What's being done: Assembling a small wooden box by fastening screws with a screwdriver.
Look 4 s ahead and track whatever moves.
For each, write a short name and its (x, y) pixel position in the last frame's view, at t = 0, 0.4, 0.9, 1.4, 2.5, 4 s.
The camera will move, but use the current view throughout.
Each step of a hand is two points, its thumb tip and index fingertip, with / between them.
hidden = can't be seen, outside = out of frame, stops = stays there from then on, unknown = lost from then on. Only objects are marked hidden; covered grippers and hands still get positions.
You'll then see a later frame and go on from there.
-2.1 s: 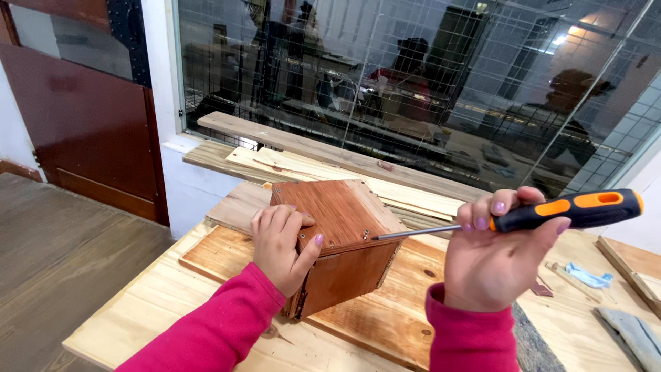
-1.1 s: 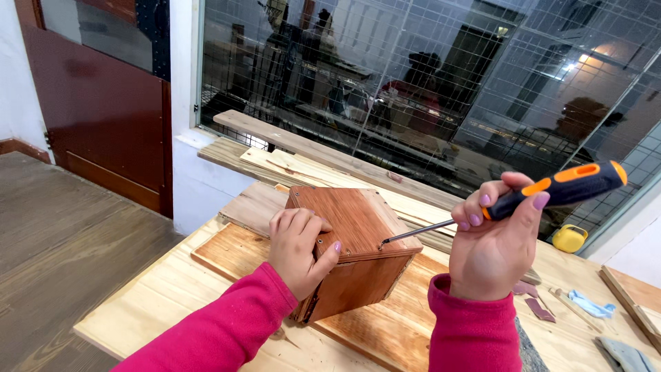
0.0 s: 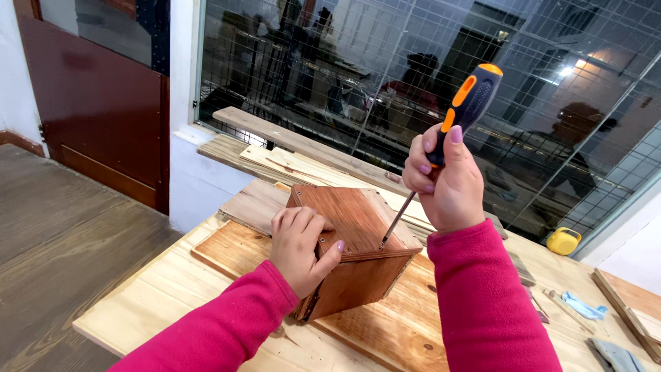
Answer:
right hand: (458, 124)/(429, 145) (468, 125)/(440, 143) (440, 140)/(428, 148) (422, 143)/(428, 153) (445, 138)/(433, 145) (439, 149)/(431, 154)

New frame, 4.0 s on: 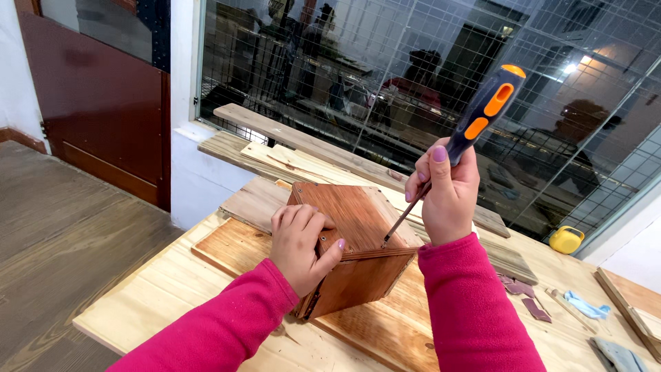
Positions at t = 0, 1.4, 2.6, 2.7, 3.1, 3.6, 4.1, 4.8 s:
black and orange screwdriver: (458, 148) (448, 151) (431, 146) (434, 145) (457, 152) (403, 196) (441, 146) (432, 144)
small reddish wooden box: (352, 248) (362, 259) (360, 256) (359, 254) (364, 264) (360, 257) stops
small metal screw: (383, 245) (393, 247) (397, 248) (391, 246) (393, 248) (386, 245) (391, 247) (392, 246)
left hand: (344, 242)/(331, 230) (557, 54)/(518, 90) (490, 55)/(495, 77) (486, 51)/(511, 59) (549, 56)/(509, 82) (485, 62)/(479, 68) (498, 58)/(508, 78) (500, 51)/(512, 72)
right hand: (442, 147)/(434, 152) (442, 181)/(432, 162) (423, 212)/(398, 220) (418, 213)/(395, 221) stops

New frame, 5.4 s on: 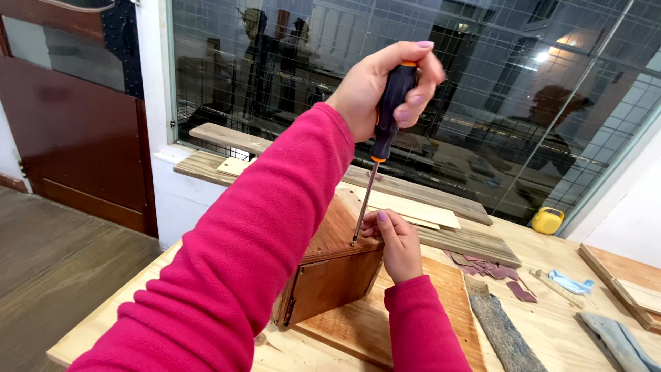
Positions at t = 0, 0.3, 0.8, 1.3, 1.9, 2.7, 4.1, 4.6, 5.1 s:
black and orange screwdriver: (381, 149) (381, 142) (385, 154) (387, 148) (393, 154) (393, 151) (391, 160) (386, 156) (388, 151)
left hand: (430, 47)/(438, 79) (404, 58)/(414, 56) (443, 62)/(421, 94) (445, 57)/(426, 80) (469, 57)/(436, 91) (446, 62)/(447, 90) (479, 65)/(440, 96) (444, 60)/(423, 84) (449, 65)/(451, 81)

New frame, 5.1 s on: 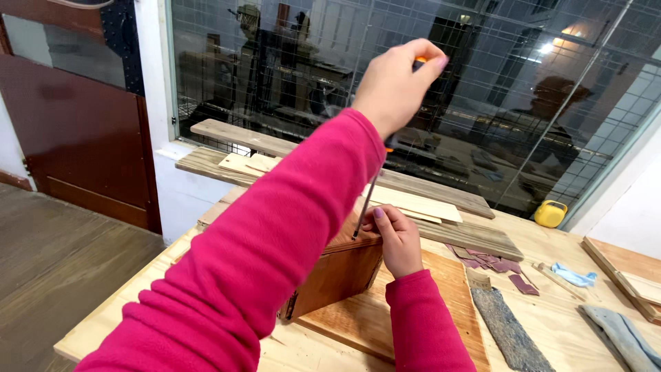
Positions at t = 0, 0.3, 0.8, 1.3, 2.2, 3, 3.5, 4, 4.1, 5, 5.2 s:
black and orange screwdriver: (389, 144) (393, 152) (377, 156) (376, 138) (392, 150) (391, 149) (381, 148) (398, 154) (397, 160) (403, 154) (402, 156)
left hand: (450, 54)/(452, 71) (468, 48)/(437, 85) (426, 52)/(410, 68) (418, 50)/(419, 64) (432, 75)/(434, 66) (438, 65)/(437, 71) (433, 40)/(418, 84) (492, 65)/(450, 95) (482, 69)/(441, 100) (490, 76)/(467, 102) (492, 64)/(456, 92)

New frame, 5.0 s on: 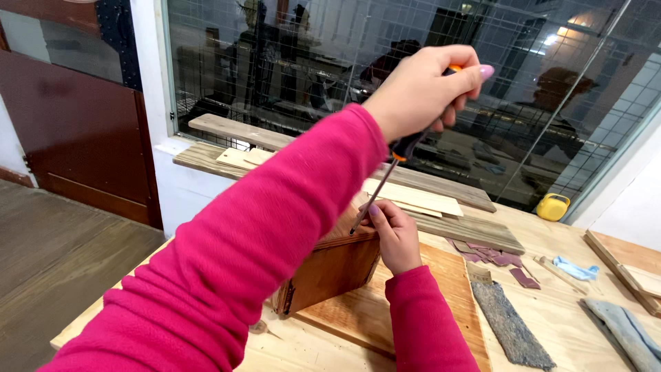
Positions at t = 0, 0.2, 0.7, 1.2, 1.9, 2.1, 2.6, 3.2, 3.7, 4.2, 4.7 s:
black and orange screwdriver: (404, 148) (403, 150) (403, 149) (390, 145) (380, 139) (388, 150) (371, 143) (402, 164) (399, 134) (372, 144) (409, 164)
small reddish wooden box: (327, 250) (334, 254) (336, 254) (335, 255) (327, 246) (337, 255) (327, 246) (338, 257) (343, 258) (330, 249) (334, 259)
left hand: (493, 67)/(469, 93) (496, 54)/(458, 84) (486, 57)/(456, 92) (464, 46)/(433, 76) (438, 54)/(434, 67) (461, 40)/(433, 76) (408, 41)/(399, 77) (487, 105)/(457, 118) (469, 50)/(432, 78) (406, 55)/(395, 79) (457, 76)/(439, 100)
right hand: (373, 205)/(363, 213) (374, 206)/(365, 214) (373, 205)/(364, 213) (372, 205)/(364, 214) (374, 205)/(364, 213) (373, 205)/(365, 213) (373, 205)/(364, 214) (374, 207)/(363, 211) (373, 206)/(366, 214) (374, 207)/(365, 215) (391, 208)/(388, 190)

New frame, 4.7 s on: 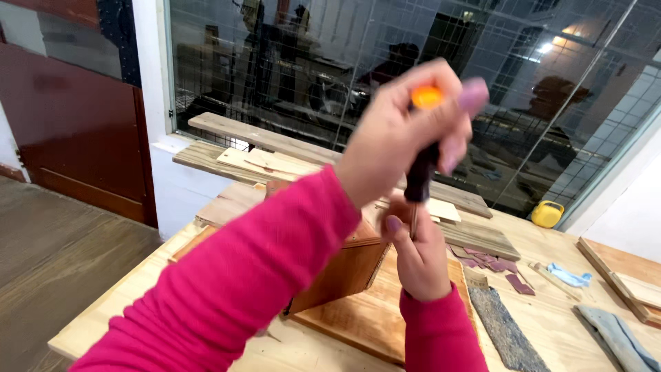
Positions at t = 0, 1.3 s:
black and orange screwdriver: (419, 176) (382, 263)
small reddish wooden box: (336, 263) (312, 222)
left hand: (469, 92)/(449, 114) (324, 209)/(321, 218)
right hand: (394, 215)/(390, 196) (385, 267)/(389, 261)

